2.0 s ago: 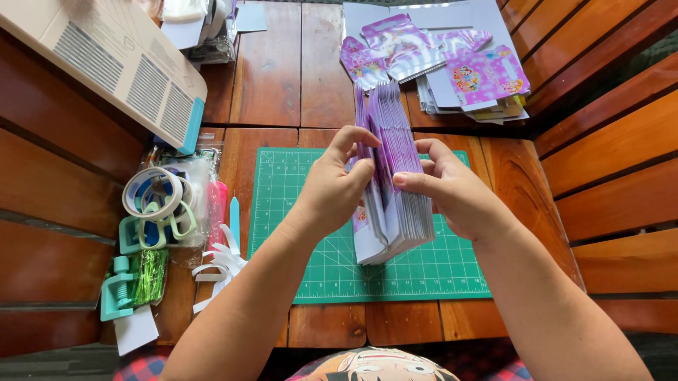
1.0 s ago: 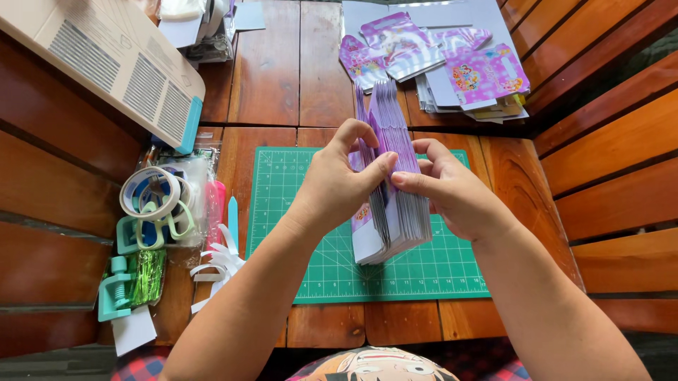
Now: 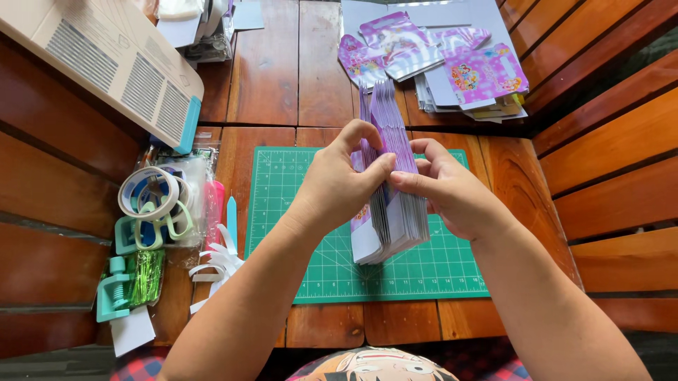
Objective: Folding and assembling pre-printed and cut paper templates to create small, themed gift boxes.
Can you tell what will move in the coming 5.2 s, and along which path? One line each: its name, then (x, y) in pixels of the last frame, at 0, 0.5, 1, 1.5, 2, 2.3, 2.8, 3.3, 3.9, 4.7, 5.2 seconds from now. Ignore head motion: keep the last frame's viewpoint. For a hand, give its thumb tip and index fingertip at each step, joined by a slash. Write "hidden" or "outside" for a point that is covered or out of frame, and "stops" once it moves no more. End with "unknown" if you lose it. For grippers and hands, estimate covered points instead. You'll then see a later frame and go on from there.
left hand: (389, 160)/(383, 145) (385, 162)/(381, 142) (391, 162)/(384, 149) (391, 162)/(385, 150) (392, 162)/(385, 150) (387, 163)/(386, 151) (392, 165)/(383, 152) (399, 164)/(389, 142) (392, 164)/(392, 140) (389, 167)/(396, 139) (386, 166)/(401, 136)

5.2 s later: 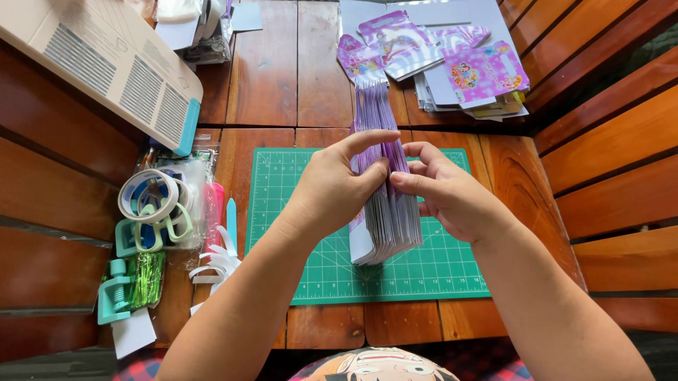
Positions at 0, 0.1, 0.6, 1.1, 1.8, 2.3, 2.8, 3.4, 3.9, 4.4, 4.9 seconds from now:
stack of purple princess gift box templates: (383, 176) (383, 176) (383, 175) (377, 174) (410, 168) (415, 159) (404, 184) (401, 186) (389, 189) (387, 198) (379, 214)
left hand: (384, 167)/(398, 137) (384, 166)/(399, 137) (384, 166)/(396, 137) (387, 166)/(385, 138) (428, 175)/(417, 156) (346, 180)/(340, 161) (351, 199)/(337, 171) (362, 208)/(339, 173) (334, 169)/(321, 181) (324, 170)/(323, 192) (318, 184)/(321, 207)
right hand: (396, 175)/(394, 155) (397, 176)/(395, 156) (396, 175)/(393, 156) (387, 180)/(387, 158) (406, 169)/(412, 137) (487, 193)/(480, 144) (436, 205)/(440, 187) (415, 209)/(434, 184) (430, 193)/(433, 191) (433, 195)/(433, 197) (431, 190)/(417, 210)

